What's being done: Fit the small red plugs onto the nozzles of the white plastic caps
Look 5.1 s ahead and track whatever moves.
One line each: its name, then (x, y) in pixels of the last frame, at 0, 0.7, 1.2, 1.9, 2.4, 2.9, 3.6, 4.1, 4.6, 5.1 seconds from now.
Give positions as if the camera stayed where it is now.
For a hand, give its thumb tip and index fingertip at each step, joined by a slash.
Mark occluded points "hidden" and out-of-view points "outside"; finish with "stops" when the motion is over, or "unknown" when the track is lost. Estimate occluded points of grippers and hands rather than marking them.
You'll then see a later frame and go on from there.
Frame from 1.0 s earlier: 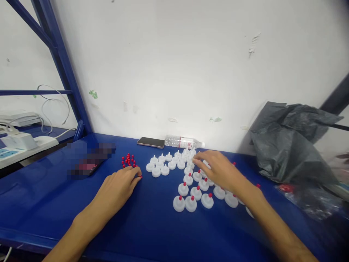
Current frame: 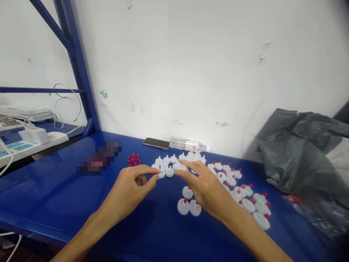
white plastic cap: (179, 168) (175, 180) (175, 183) (183, 167) hidden hidden hidden hidden hidden hidden
small red plug: (160, 171) (166, 178) (167, 180) (178, 164) hidden hidden hidden hidden hidden hidden
white plastic cap: hidden hidden hidden hidden hidden hidden (191, 167) (176, 185) (175, 186) (175, 181)
small red plug: hidden hidden hidden hidden hidden (141, 170) (158, 171) (169, 182) (168, 183) (171, 180)
left hand: (159, 175)/(159, 174) (167, 178)/(167, 179) (160, 183)/(169, 184) (154, 173)/(160, 168) (136, 173)/(141, 171) (139, 171)/(141, 176) (155, 173)/(160, 175) (166, 182)/(171, 185) (163, 182)/(170, 190) (164, 179)/(171, 179)
right hand: (192, 179)/(174, 174) (188, 192)/(167, 188) (189, 196)/(165, 191) (199, 175)/(178, 170) (232, 155)/(232, 167) (225, 152)/(219, 156) (193, 172)/(185, 169) (179, 192)/(171, 194) (179, 195)/(171, 202) (189, 190)/(175, 197)

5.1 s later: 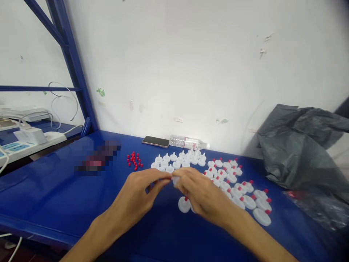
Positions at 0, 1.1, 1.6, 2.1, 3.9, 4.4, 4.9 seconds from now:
white plastic cap: hidden hidden hidden (191, 165) (194, 158) hidden hidden
small red plug: hidden hidden (137, 170) (155, 168) (194, 151) hidden hidden
left hand: (164, 178)/(171, 177) (133, 170)/(136, 172) (133, 171)/(136, 176) (154, 168)/(154, 170) (143, 168)/(149, 166) (133, 169)/(137, 168) (133, 169)/(137, 169)
right hand: (189, 188)/(175, 196) (204, 161)/(199, 163) (203, 161)/(196, 164) (192, 170)/(187, 168) (202, 166)/(188, 159) (204, 160)/(199, 165) unknown

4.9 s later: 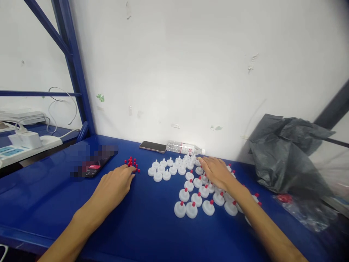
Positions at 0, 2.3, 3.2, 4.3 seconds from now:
white plastic cap: hidden (171, 187) (201, 159) hidden
left hand: (131, 174)/(134, 174) (160, 186)/(163, 198) (132, 175)/(136, 167) (134, 174)/(136, 177)

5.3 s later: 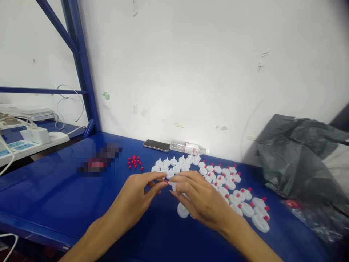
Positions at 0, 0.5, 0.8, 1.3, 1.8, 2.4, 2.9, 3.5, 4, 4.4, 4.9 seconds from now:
white plastic cap: (174, 185) (173, 189) (185, 168) (195, 166) hidden hidden hidden hidden hidden hidden hidden
small red plug: (166, 181) (166, 184) (180, 164) hidden hidden hidden hidden hidden hidden hidden hidden
white plastic cap: hidden hidden hidden hidden (185, 170) (173, 181) (173, 183) (173, 186) hidden hidden hidden
small red plug: hidden hidden hidden hidden (141, 171) (163, 176) (167, 181) (166, 183) hidden hidden hidden
left hand: (166, 183)/(170, 183) (162, 185)/(168, 197) (149, 173)/(152, 169) (138, 173)/(141, 173) (139, 172)/(141, 176) (163, 177)/(164, 178) (166, 182)/(169, 183) (162, 184)/(168, 191) (125, 171)/(127, 165) (127, 169)/(130, 165) (139, 167)/(140, 171)
right hand: (176, 191)/(173, 195) (176, 193)/(174, 204) (196, 175)/(178, 173) (198, 166)/(192, 164) (190, 171)/(181, 170) (176, 187)/(170, 188) (176, 190)/(172, 192) (177, 189)/(172, 198) (187, 176)/(179, 173) (186, 173)/(179, 169) (181, 169)/(177, 166)

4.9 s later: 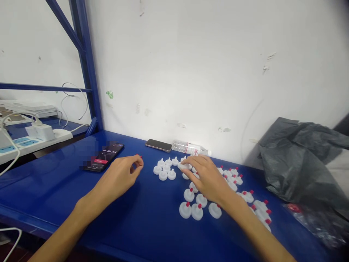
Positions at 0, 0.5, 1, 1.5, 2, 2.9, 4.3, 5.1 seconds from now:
white plastic cap: (184, 167) (172, 182) (172, 185) (172, 185) (187, 172) hidden hidden hidden
small red plug: (141, 158) (166, 178) (167, 181) (166, 181) hidden hidden hidden hidden
small red plug: hidden hidden hidden hidden hidden (140, 166) (164, 177) (165, 178)
left hand: (141, 166)/(142, 170) (167, 179)/(169, 179) (167, 180)/(169, 185) (166, 180)/(168, 187) (133, 170)/(138, 162) (136, 172)/(137, 177) (163, 178)/(167, 178) unknown
right hand: (184, 170)/(180, 167) (175, 188)/(170, 191) (175, 189)/(170, 196) (176, 190)/(169, 198) (190, 171)/(182, 170) (181, 177)/(172, 177) (176, 188)/(168, 193) (173, 191)/(167, 202)

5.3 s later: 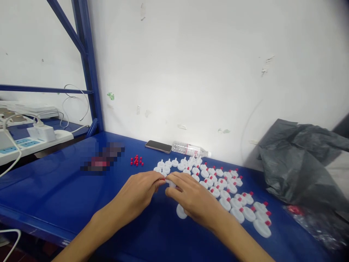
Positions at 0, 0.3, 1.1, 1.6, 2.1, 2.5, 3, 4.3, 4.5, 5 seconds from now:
white plastic cap: (171, 183) (182, 166) hidden hidden hidden hidden hidden hidden hidden hidden
small red plug: (165, 179) (182, 161) hidden hidden hidden hidden hidden hidden hidden hidden
white plastic cap: hidden hidden hidden hidden (195, 162) (194, 159) (181, 167) (177, 171) (183, 164) (196, 161)
small red plug: hidden hidden hidden hidden hidden (161, 146) (175, 164) (173, 167) (177, 160) hidden
left hand: (160, 179)/(163, 187) (141, 165)/(146, 167) (143, 147)/(144, 151) (139, 165)/(142, 164) (143, 167)/(145, 167) (161, 147)/(162, 149) (178, 165)/(176, 165) (173, 165)/(167, 176) (173, 158)/(172, 164) (153, 145)/(153, 140)
right hand: (177, 190)/(165, 196) (187, 171)/(176, 164) (180, 169)/(172, 167) (200, 158)/(196, 159) (197, 160)/(196, 167) (193, 161)/(191, 160) (181, 172)/(176, 172) (179, 175)/(175, 180) (190, 166)/(178, 168) (199, 162)/(194, 160)

